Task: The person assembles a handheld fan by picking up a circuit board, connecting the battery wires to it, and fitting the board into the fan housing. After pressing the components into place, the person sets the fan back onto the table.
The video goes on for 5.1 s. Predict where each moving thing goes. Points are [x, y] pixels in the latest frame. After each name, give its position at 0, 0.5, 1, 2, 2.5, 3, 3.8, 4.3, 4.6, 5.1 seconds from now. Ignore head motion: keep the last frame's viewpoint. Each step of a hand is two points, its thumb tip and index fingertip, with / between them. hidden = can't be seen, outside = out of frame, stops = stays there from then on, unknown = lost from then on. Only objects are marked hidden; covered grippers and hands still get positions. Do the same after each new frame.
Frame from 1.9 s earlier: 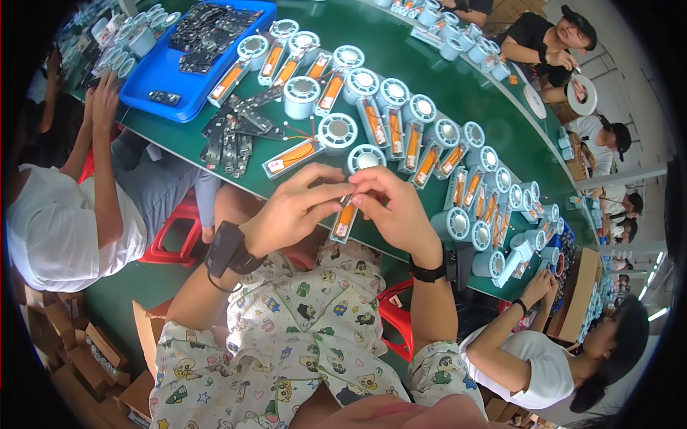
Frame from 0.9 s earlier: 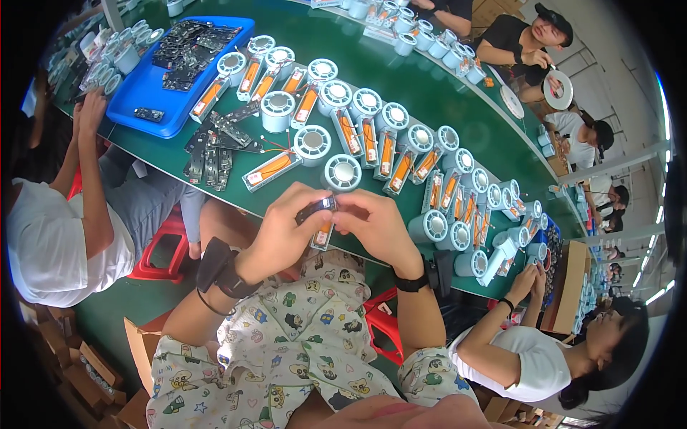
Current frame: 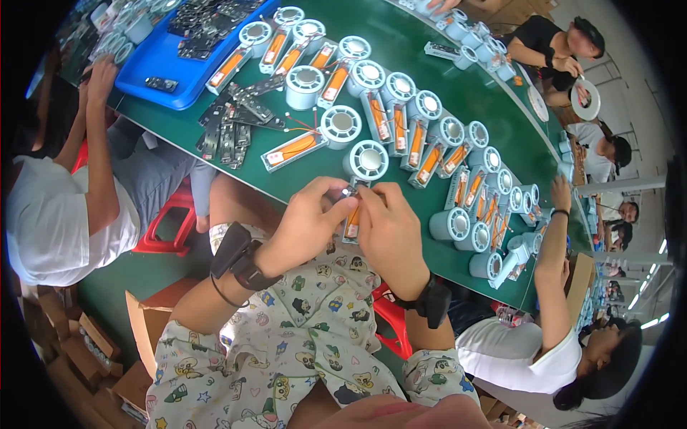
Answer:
light blue handheld fan: [359, 193] [357, 193] [359, 190] [448, 45] [428, 37] [400, 28] stops
black circuit board: [341, 194] [341, 194] [353, 216] hidden hidden [401, 39] stops
light blue handheld fan: [315, 140] [315, 140] [315, 140] [315, 140] [315, 140] [314, 144] [368, 186] [364, 181] [363, 180] [361, 187]
black circuit board: [265, 86] [265, 86] [265, 86] [265, 86] [265, 86] [284, 81] [359, 252] [314, 195] [321, 189] [343, 180]
left hand: [348, 202]/[344, 189] [349, 197]/[348, 187] [355, 198]/[349, 185] [354, 192]/[341, 193] [349, 190]/[339, 191] [299, 176]/[300, 156] [347, 235]/[358, 226] [325, 205]/[329, 185] [329, 200]/[334, 180] [338, 193]/[348, 175]
right hand: [363, 202]/[361, 188] [362, 205]/[363, 191] [367, 202]/[370, 188] [441, 67]/[453, 83] [378, 45]/[386, 35] [305, 82]/[300, 69] [351, 248]/[359, 234] [341, 214]/[342, 201] [339, 204]/[342, 191] [353, 191]/[358, 184]

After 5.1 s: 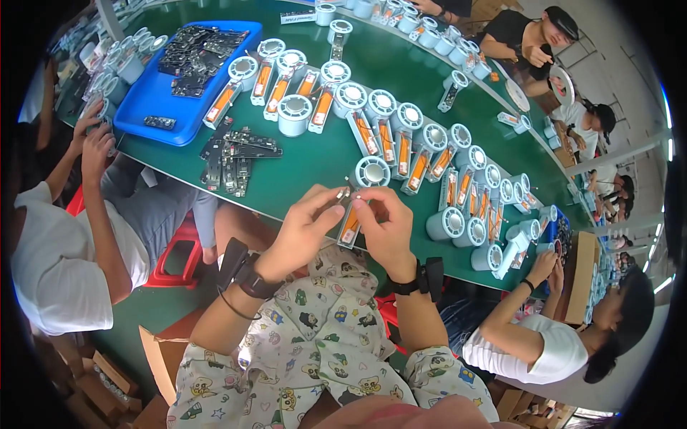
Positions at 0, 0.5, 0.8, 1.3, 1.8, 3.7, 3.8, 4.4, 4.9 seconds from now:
left hand: [339, 209]/[346, 191] [343, 213]/[349, 197] [345, 212]/[351, 196] [344, 210]/[351, 200] [344, 221]/[350, 215] [339, 206]/[345, 191] stops
right hand: [353, 205]/[356, 199] [351, 205]/[355, 198] [356, 201]/[360, 194] [351, 202]/[356, 196] [351, 213]/[353, 200] [344, 223]/[346, 209] [343, 225]/[345, 211] [356, 215]/[357, 204] [365, 204]/[361, 196]

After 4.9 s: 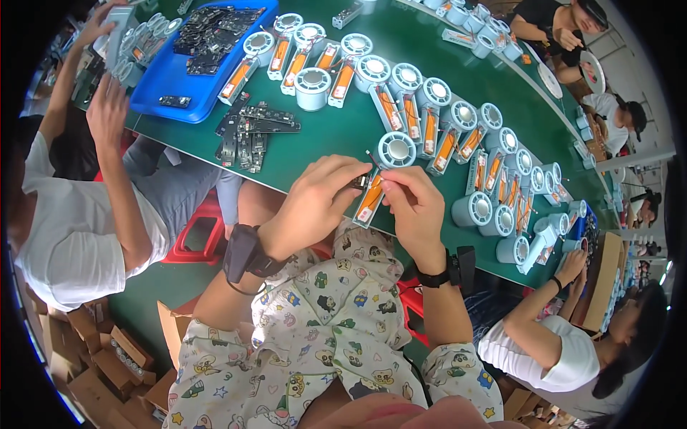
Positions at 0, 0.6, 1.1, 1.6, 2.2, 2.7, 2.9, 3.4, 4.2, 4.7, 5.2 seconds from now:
light blue handheld fan: [382, 179] [381, 178] [382, 179] [382, 179] [383, 179] [382, 177] [382, 183] [371, 194] [376, 185] stops
black circuit board: [361, 182] [361, 181] [361, 188] [362, 189] [375, 191] [375, 187] [377, 191] [353, 185] [358, 187] [361, 182] [364, 183]
left hand: [353, 190]/[366, 165] [357, 192]/[370, 166] [361, 198]/[375, 172] [364, 200]/[378, 171] [363, 199]/[377, 173] [362, 198]/[375, 172] [362, 198]/[376, 173] [343, 196]/[349, 168] [346, 192]/[362, 172] [349, 188]/[365, 167] [350, 184]/[367, 171]
right hand: [387, 182]/[383, 173] [382, 183]/[382, 174] [387, 187]/[386, 177] [390, 186]/[391, 178] [385, 197]/[392, 182] [381, 194]/[387, 172] [383, 196]/[390, 175] [368, 158]/[364, 149] [372, 187]/[370, 179] [380, 184]/[374, 172] [379, 186]/[371, 159]

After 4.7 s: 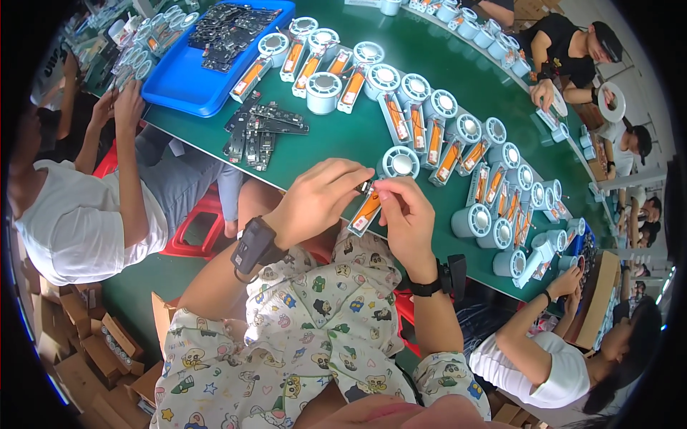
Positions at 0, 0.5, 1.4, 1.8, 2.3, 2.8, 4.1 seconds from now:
black circuit board: [365, 188] [370, 188] [375, 196] [368, 191] [368, 194] [375, 193] [389, 210]
left hand: [353, 193]/[370, 173] [354, 189]/[372, 177] [348, 200]/[376, 178] [345, 197]/[366, 173] [367, 210]/[371, 184] [378, 211]/[375, 191] [385, 197]/[380, 193]
right hand: [384, 191]/[378, 179] [382, 193]/[376, 166] [379, 197]/[381, 172] [398, 201]/[399, 181] [385, 201]/[384, 192] [395, 193]/[395, 186] [399, 200]/[401, 192]

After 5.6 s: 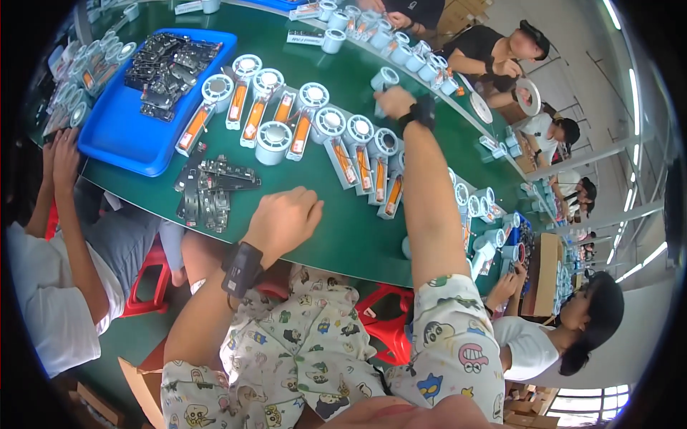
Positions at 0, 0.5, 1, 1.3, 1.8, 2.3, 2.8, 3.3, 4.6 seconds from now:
light blue handheld fan: [421, 238] [421, 238] [392, 268] [362, 251] [371, 247] stops
black circuit board: hidden hidden hidden hidden hidden [350, 266] [350, 257] [357, 252] [357, 258]
left hand: [319, 204]/[308, 208] [320, 198]/[309, 200] [297, 186]/[294, 178] [256, 186]/[262, 164] [239, 188]/[255, 172] [336, 264]/[355, 253] [357, 265]/[361, 243] [359, 262]/[360, 244] [361, 268]/[356, 259]
right hand: [373, 88]/[386, 95] [423, 224]/[442, 215] [405, 282]/[407, 263] [376, 258]/[372, 243] [379, 250]/[382, 231] [370, 274]/[365, 260] [366, 261]/[369, 251] [367, 250]/[371, 241] [360, 263]/[365, 252]

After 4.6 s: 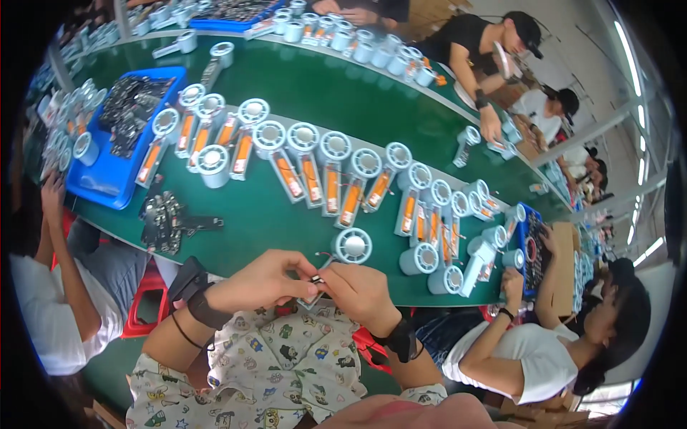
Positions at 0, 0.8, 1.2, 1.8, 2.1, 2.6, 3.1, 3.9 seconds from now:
left hand: [318, 291]/[316, 281] [308, 285]/[317, 261] [307, 282]/[322, 263] [308, 286]/[323, 267] [307, 285]/[322, 268] [311, 295]/[323, 275] [315, 293]/[328, 272] [300, 290]/[313, 272]
right hand: [322, 285]/[323, 273] [334, 276]/[335, 268] [332, 285]/[331, 276] [338, 288]/[332, 274] [338, 289]/[331, 275] [332, 292]/[327, 283] [336, 289]/[333, 283] [327, 273]/[332, 268]

